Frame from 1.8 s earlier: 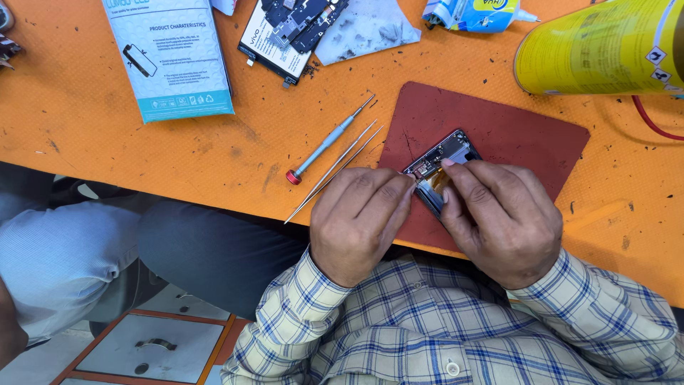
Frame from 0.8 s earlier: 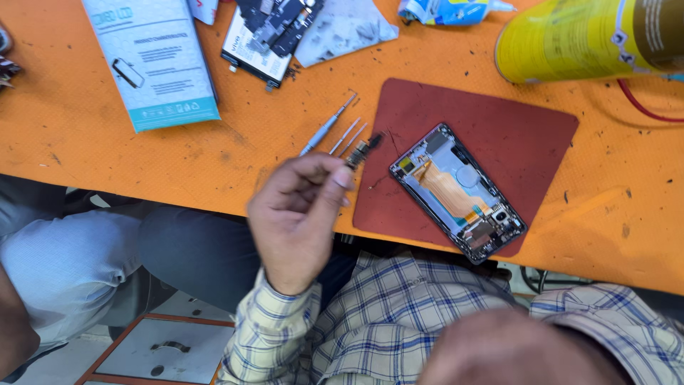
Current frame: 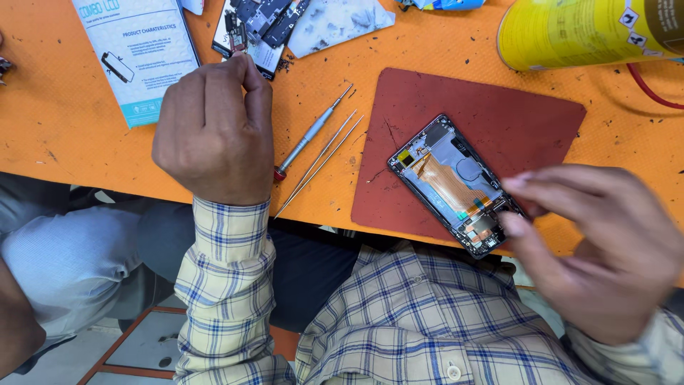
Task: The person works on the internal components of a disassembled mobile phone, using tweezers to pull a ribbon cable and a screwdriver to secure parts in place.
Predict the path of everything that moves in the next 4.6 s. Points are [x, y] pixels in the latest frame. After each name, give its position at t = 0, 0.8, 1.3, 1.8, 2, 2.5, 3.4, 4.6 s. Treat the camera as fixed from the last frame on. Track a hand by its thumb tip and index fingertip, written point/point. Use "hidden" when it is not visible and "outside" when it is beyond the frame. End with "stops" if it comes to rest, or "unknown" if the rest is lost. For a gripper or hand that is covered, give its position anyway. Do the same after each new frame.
opened smartphone: [458, 186] [459, 187] [494, 175] [487, 173] [487, 173] [487, 173] [482, 163] [485, 165]
metal tweezers: [322, 161] [322, 161] [328, 161] [318, 192] [314, 219] [298, 214] [360, 265] [392, 275]
small narrow circuit board: [236, 34] [250, 47] stops
left hand: [239, 70]/[237, 68] [280, 155]/[270, 148] [294, 207]/[279, 195] [279, 244]/[265, 245] [299, 268]/[268, 271] [335, 192]/[319, 176] [401, 233]/[388, 218] [409, 242]/[409, 231]
right hand: [516, 213]/[531, 191] [451, 221]/[459, 138] [463, 244]/[450, 188] [430, 222]/[426, 199] [429, 217]/[430, 200] [428, 221]/[435, 211] [446, 228]/[429, 210] [447, 234]/[431, 214]

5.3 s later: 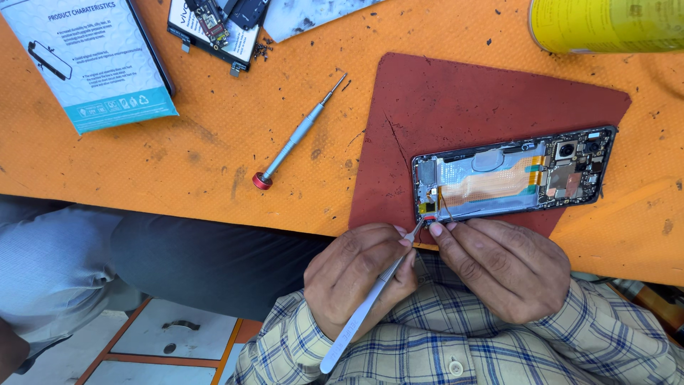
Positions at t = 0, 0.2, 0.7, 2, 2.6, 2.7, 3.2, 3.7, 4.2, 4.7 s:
metal tweezers: [373, 295] [371, 294] [364, 285] [361, 281] [361, 283] [362, 282] [364, 279] [363, 281] [363, 281] [359, 275]

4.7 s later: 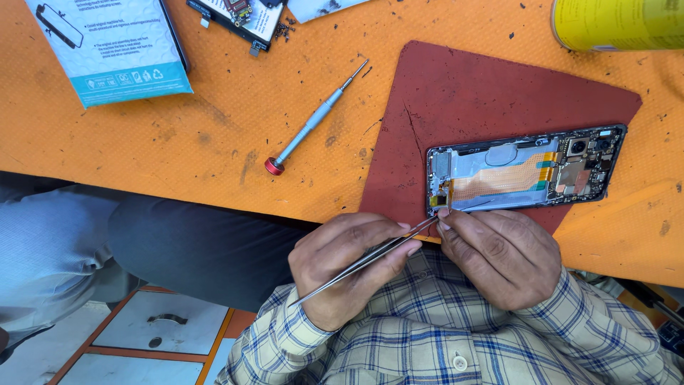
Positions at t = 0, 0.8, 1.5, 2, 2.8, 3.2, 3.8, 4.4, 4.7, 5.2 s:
opened smartphone: [524, 171] [524, 171] [520, 168] [518, 169] [518, 169] [516, 172] [503, 184] [462, 173] [476, 184] [492, 169]
metal tweezers: [366, 261] [364, 254] [304, 249] [287, 236] [223, 150] stops
tiny red rubber piece: hidden hidden [381, 185] [347, 161] stops
left hand: [413, 251]/[400, 227] [413, 241]/[401, 222] [350, 219]/[333, 209] [304, 197]/[292, 191] [230, 172]/[232, 141] [492, 246]/[537, 156] [515, 245]/[516, 147] [474, 225]/[444, 174] [452, 234]/[429, 184] [448, 237]/[442, 191]
right hand: [443, 236]/[445, 224] [440, 237]/[444, 228] [442, 230]/[449, 221] [465, 239]/[480, 235] [573, 221]/[666, 178] [604, 245]/[618, 240] [594, 249]/[615, 242] [526, 215]/[590, 136] [524, 191]/[528, 125] [526, 182]/[528, 116]

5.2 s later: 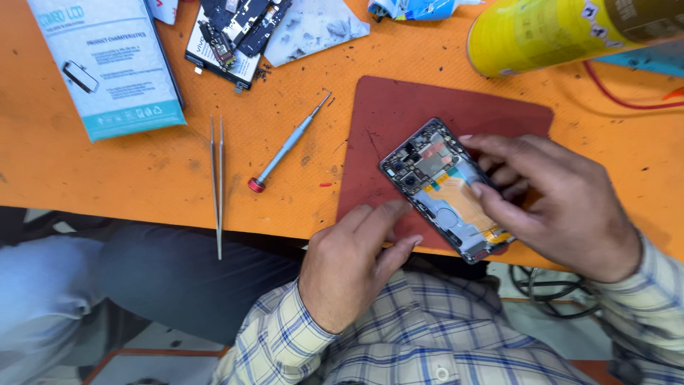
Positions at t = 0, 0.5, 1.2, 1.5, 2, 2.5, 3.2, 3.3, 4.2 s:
left hand: [415, 246]/[405, 206] [435, 242]/[430, 212] stops
right hand: [473, 195]/[464, 142] [454, 185]/[457, 157] [448, 181]/[440, 155] [448, 184]/[437, 151] [456, 187]/[433, 150] [458, 186]/[447, 159] [472, 198]/[448, 177] [464, 204]/[445, 184] [440, 197]/[438, 177]

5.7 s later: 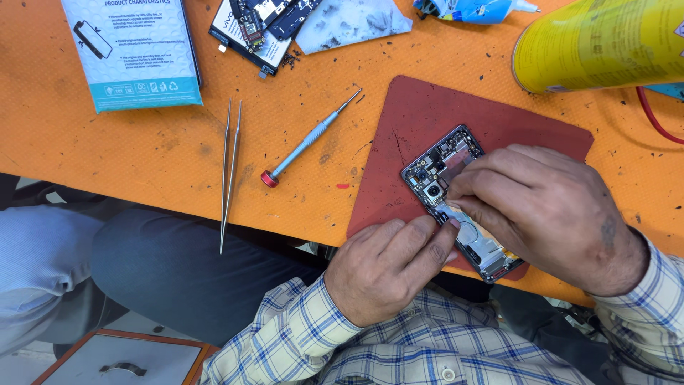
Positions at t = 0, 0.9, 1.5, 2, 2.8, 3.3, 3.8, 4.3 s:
opened smartphone: [471, 202] [473, 206] [479, 204] [479, 199] [498, 186] [505, 195] stops
metal tweezers: [229, 176] [229, 176] [229, 176] [226, 176] [332, 245] [313, 177] [388, 141] [391, 157]
left hand: [447, 258]/[453, 224] [449, 261]/[457, 223] [381, 248]/[395, 225] [227, 219]/[203, 204] [322, 247]/[302, 233] [353, 182]/[365, 159] [419, 164]/[435, 142] [419, 170]/[437, 146]
right hand: [462, 214]/[464, 195] [492, 241]/[467, 209] [480, 244]/[518, 177] [481, 246]/[524, 137] [478, 203]/[483, 148] [473, 197]/[505, 161] stops

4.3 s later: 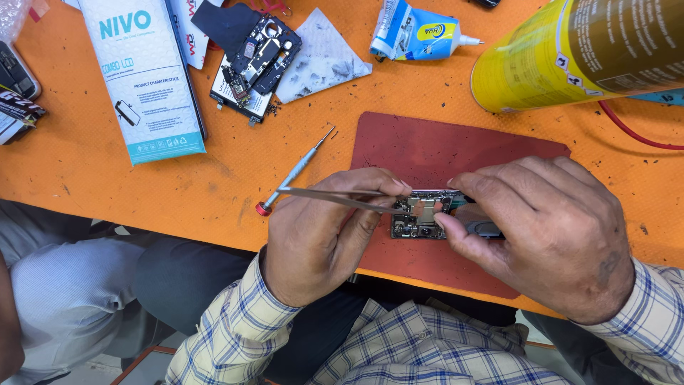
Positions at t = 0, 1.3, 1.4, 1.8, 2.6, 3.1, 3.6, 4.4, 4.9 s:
opened smartphone: [470, 215] [472, 223] [472, 222] [474, 221] [474, 223] [478, 227] [476, 227] [469, 216] [468, 218]
metal tweezers: [342, 199] [406, 121] [398, 127] [390, 139] [380, 206] [413, 247] [402, 143] [345, 132] [310, 163]
left hand: [380, 204]/[389, 184] [402, 181]/[414, 155] [400, 180]/[412, 155] [398, 187]/[408, 165] [405, 216]/[419, 190] [427, 229]/[434, 212] [415, 195]/[425, 167] [383, 175]/[384, 150] [360, 186]/[353, 161]
right hand: [448, 224]/[466, 185] [452, 228]/[471, 195] [453, 227]/[468, 192] [455, 226]/[465, 182] [455, 231]/[467, 193] [457, 233]/[469, 198] [457, 233]/[475, 200] [449, 221]/[453, 175] [428, 201]/[439, 182]

